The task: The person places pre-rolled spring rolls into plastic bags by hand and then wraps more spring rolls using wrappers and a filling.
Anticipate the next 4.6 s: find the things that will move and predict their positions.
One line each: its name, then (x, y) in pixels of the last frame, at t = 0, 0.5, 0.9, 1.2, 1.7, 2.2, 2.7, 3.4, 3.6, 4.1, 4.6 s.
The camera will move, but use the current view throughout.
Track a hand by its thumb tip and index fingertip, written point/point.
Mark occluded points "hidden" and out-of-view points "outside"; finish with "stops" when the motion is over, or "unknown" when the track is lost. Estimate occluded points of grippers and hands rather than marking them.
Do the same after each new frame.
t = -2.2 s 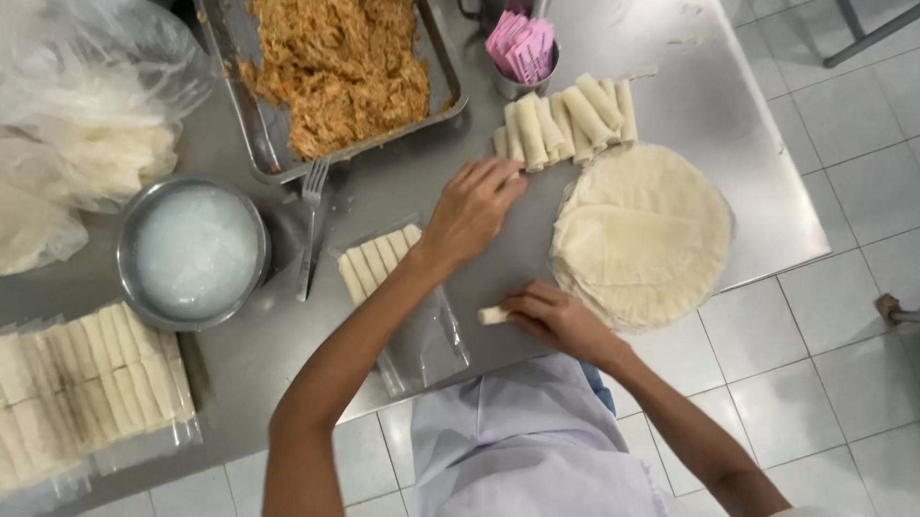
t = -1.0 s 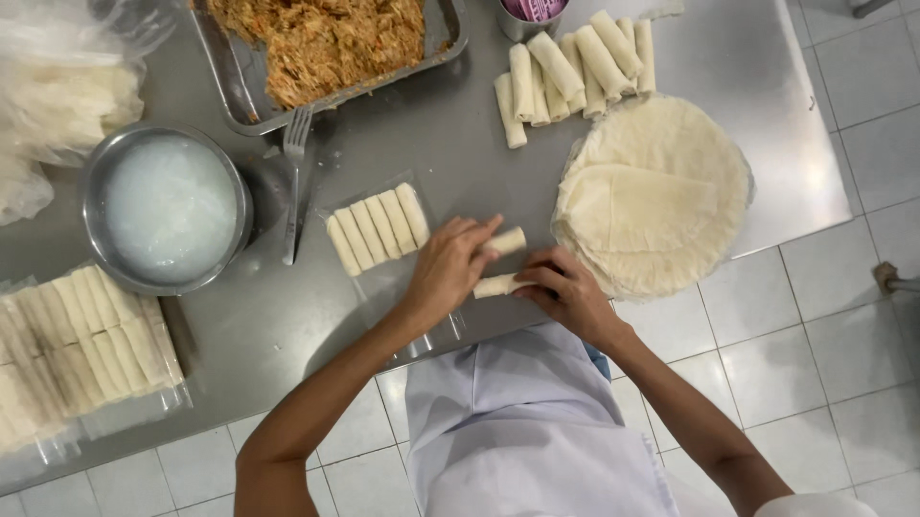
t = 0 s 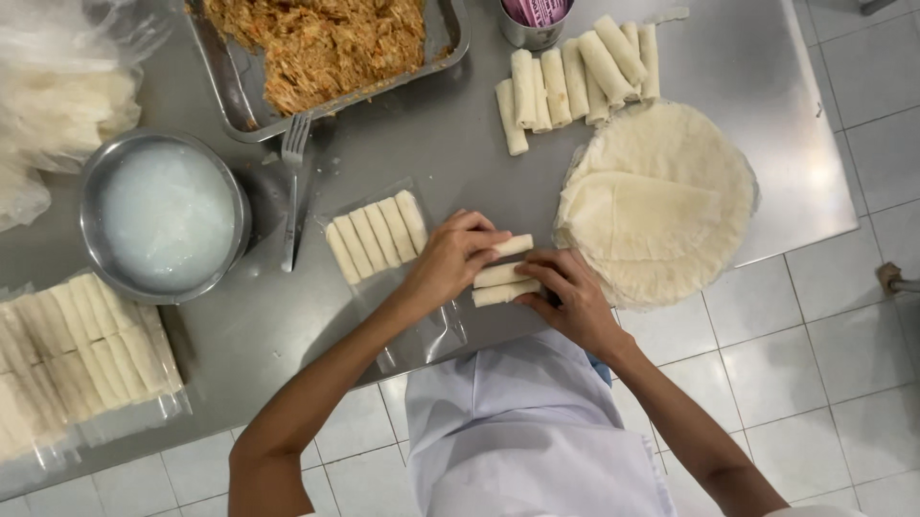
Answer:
spring roll: (503, 293) (504, 292) (503, 293) (503, 292) (508, 291) (471, 319) (343, 374) (442, 300) (438, 286) (437, 294) (437, 294)
spring roll: (502, 274) (502, 275) (502, 275) (502, 274) (512, 273) (462, 305) (332, 363) (419, 304) (415, 292) (413, 300) (413, 300)
spring roll: (505, 248) (499, 257) (505, 257) (506, 256) (517, 254) (457, 286) (330, 348) (408, 304) (405, 291) hidden hidden
spring roll: (523, 88) (525, 83) (510, 236) (510, 237) (516, 238) (447, 271) (320, 337) (393, 308) (389, 295) hidden hidden
spring roll: (539, 95) (539, 95) (539, 95) (539, 95) (539, 95) (539, 95) (539, 95) (539, 95) (539, 95) (552, 81) (512, 291)
spring roll: (512, 116) (512, 116) (512, 116) (512, 116) (512, 116) (512, 116) (512, 116) (512, 116) (512, 116) (512, 116) (510, 216)
left hand: (499, 263)/(517, 245) (552, 113)/(518, 89) (500, 256)/(510, 244) (503, 245)/(520, 238) (523, 321)/(522, 241) (464, 338)/(446, 280) (354, 391)/(282, 338) (451, 346)/(369, 340) (441, 324)/(353, 330) (475, 211)/(467, 222) (498, 243)/(505, 220)
right hand: (515, 304)/(518, 274) (515, 302)/(522, 281) (519, 300)/(519, 276) (519, 301)/(519, 276) (521, 301)/(523, 271) (408, 202)/(410, 198) (433, 351)/(433, 351) (456, 345)/(449, 348) (460, 344)/(454, 349) (548, 111)/(548, 92) (535, 303)/(526, 286)

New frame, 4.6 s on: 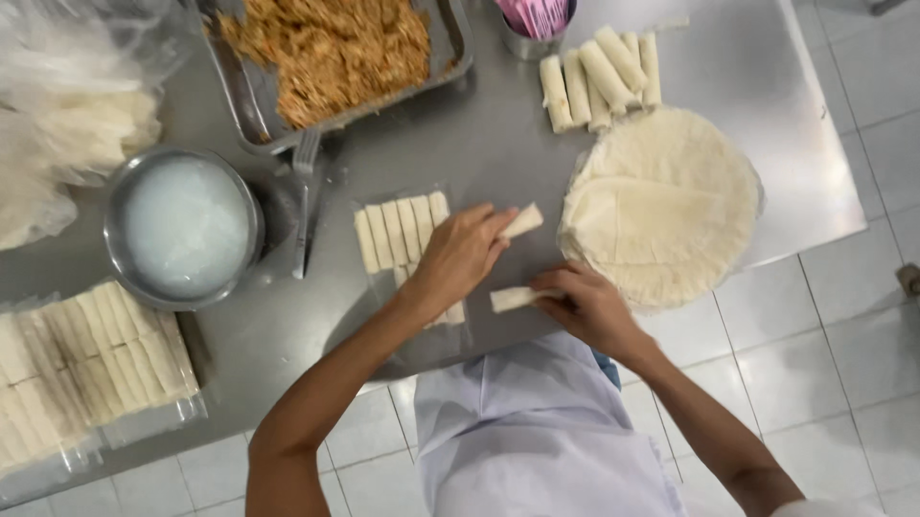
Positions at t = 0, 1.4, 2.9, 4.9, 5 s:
spring roll: (520, 297) (155, 260) (362, 315) hidden hidden
spring roll: (517, 224) (157, 252) (348, 317) hidden hidden
left hand: (506, 250)/(512, 227) (177, 273)/(156, 256) (411, 397)/(419, 366) unknown
right hand: (543, 309)/(534, 292) (471, 338)/(474, 288) (385, 277)/(394, 217) (366, 353)/(364, 297) (392, 326)/(393, 279)

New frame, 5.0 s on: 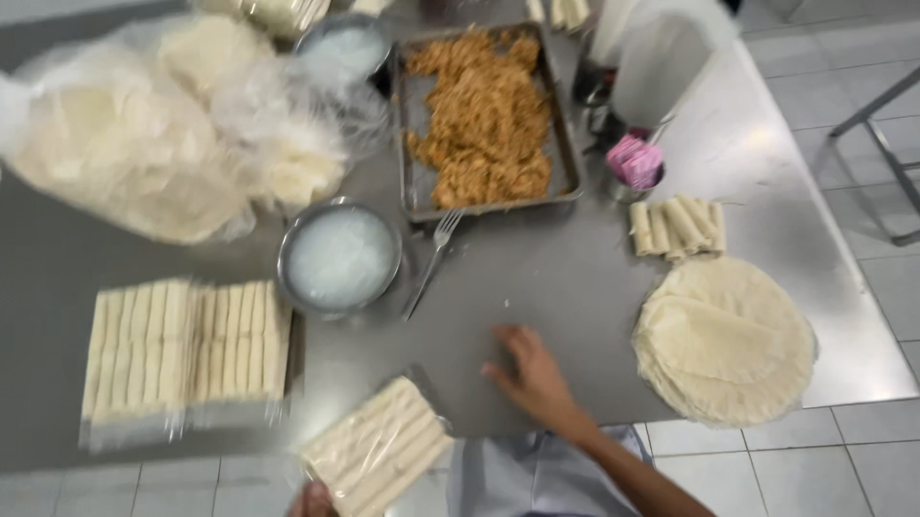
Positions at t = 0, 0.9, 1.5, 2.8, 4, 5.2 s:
spring roll: hidden hidden hidden (609, 270) (583, 238) (583, 238)
spring roll: hidden hidden hidden (722, 225) (593, 385) (595, 380)
spring roll: hidden hidden hidden (668, 233) (668, 233) (592, 305)
right hand: (485, 379)/(494, 340) (510, 363)/(509, 346) (516, 399)/(519, 396) (705, 234)/(717, 222) (606, 395)/(607, 384) (607, 392)/(612, 361)

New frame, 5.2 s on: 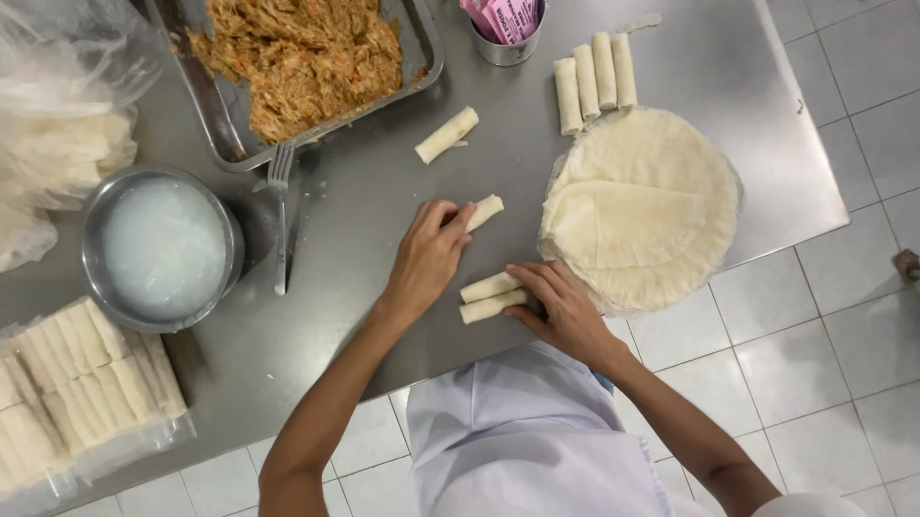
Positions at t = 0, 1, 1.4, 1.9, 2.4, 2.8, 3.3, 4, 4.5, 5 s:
spring roll: (492, 306) (497, 305) (497, 303) (497, 306) (495, 301) (496, 304) (498, 305) (498, 304) (452, 293) (453, 282)
spring roll: (490, 287) (502, 284) (492, 286) (492, 288) (492, 284) (491, 286) (492, 287) (495, 286) (444, 280) (442, 269)
spring roll: (479, 214) (465, 215) (487, 237) (487, 271) (488, 265) (492, 268) (489, 269) (497, 267) (438, 267) (434, 255)
spring roll: (568, 95) (568, 95) (568, 95) (568, 88) (480, 217) (494, 249) (489, 241) (500, 250) (429, 253) (426, 242)
bunch of four spring rolls: hidden hidden hidden hidden hidden hidden hidden (495, 274) (425, 288) (412, 285)
left hand: (473, 247)/(479, 213) (495, 298)/(503, 281) (480, 252)/(485, 228) (569, 118)/(548, 125) (476, 249)/(483, 224) (486, 256)/(501, 252) (480, 250)/(495, 235) (497, 279)/(501, 257) (455, 311)/(426, 261) (464, 311)/(424, 254)
right hand: (508, 314)/(505, 281) (518, 307)/(517, 300) (513, 310)/(513, 285) (511, 313)/(514, 291) (511, 308)/(509, 284) (514, 310)/(511, 286) (514, 310)/(513, 288) (514, 311)/(522, 268) (465, 323)/(429, 246) (458, 293)/(453, 278)

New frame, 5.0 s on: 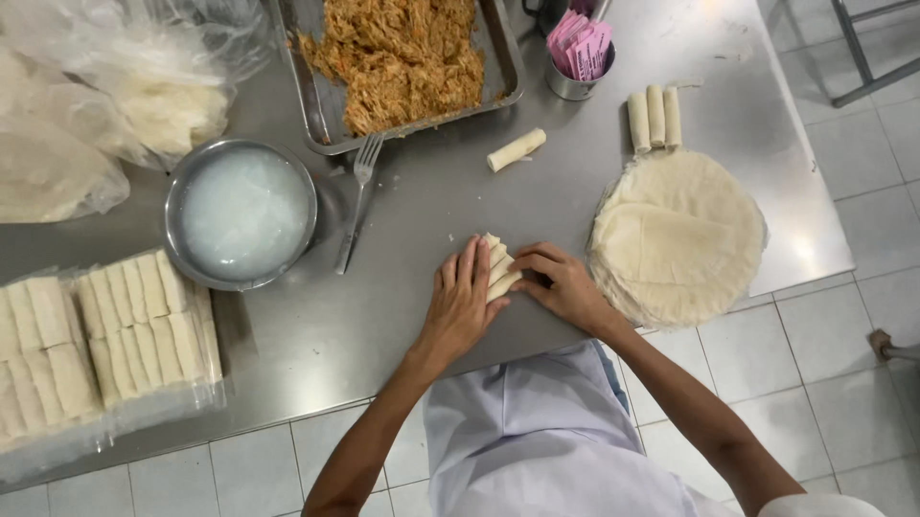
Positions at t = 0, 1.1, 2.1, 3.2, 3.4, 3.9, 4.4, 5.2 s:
spring roll: (490, 243) (472, 254) (472, 254) (472, 254) (472, 254) (482, 240) (484, 243) hidden
clear plastic bag: hidden outside (521, 218) (543, 224) (632, 185) (581, 210) (885, 45) (547, 199)
left hand: (516, 311)/(487, 253) (522, 317)/(493, 252) (468, 273)/(460, 264) (537, 264)/(547, 251) (516, 309)/(455, 231) (504, 297)/(485, 245) (502, 301)/(488, 252) (491, 274)/(502, 249)
right hand: (514, 292)/(511, 278) outside (605, 224)/(685, 176) (613, 214)/(586, 198) (671, 204)/(657, 174) (672, 228)/(644, 176) (885, 107)/(887, 94) (502, 285)/(482, 276)

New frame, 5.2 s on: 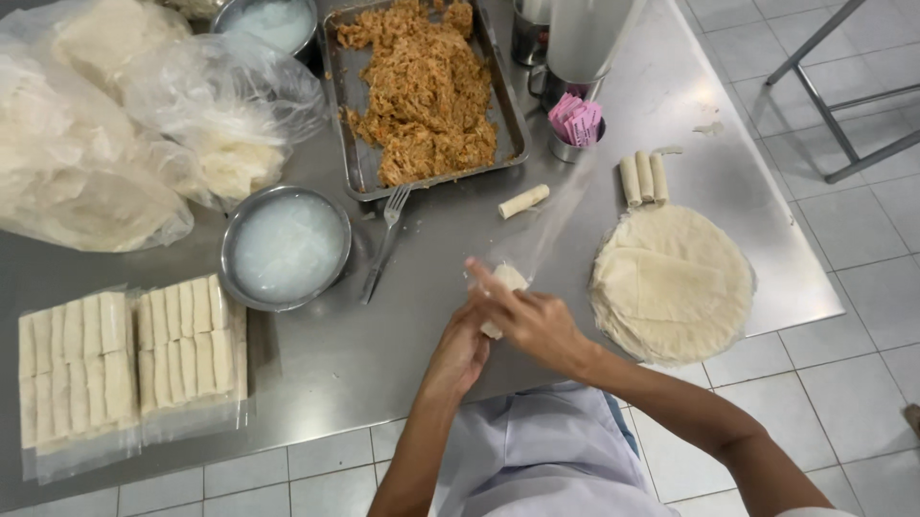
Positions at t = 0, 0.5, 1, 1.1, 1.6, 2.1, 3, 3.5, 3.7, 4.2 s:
bunch of four spring rolls: (502, 294) (494, 262) (483, 229) (480, 220) (446, 298) (458, 293) (463, 286) stops
clear plastic bag: (543, 234) (509, 210) (477, 239) (472, 257) (437, 327) (452, 326) (462, 307) stops
spring roll: (658, 177) (658, 177) (658, 177) (658, 177) (658, 177) (658, 177) (721, 184) (542, 338) (542, 336) (542, 330)
spring roll: (630, 181) (630, 181) (630, 181) (630, 181) (630, 181) (630, 181) (637, 184) (543, 301) (548, 319) (541, 317)
left hand: (498, 304)/(508, 284) (491, 293)/(472, 241) (492, 255)/(462, 209) (489, 248)/(459, 206) (467, 312)/(424, 286) (483, 328)/(435, 302) (637, 186)/(641, 182) (537, 321)/(546, 306) (543, 331)/(551, 323) (541, 353)/(542, 321)
right hand: (506, 311)/(488, 302) (490, 346)/(501, 367) (489, 344)/(504, 363) (493, 370)/(505, 379) (502, 393)/(501, 326) (503, 400)/(506, 373) (721, 196)/(716, 195) (558, 357)/(557, 343) (558, 347)/(560, 339) (554, 358)/(560, 326)

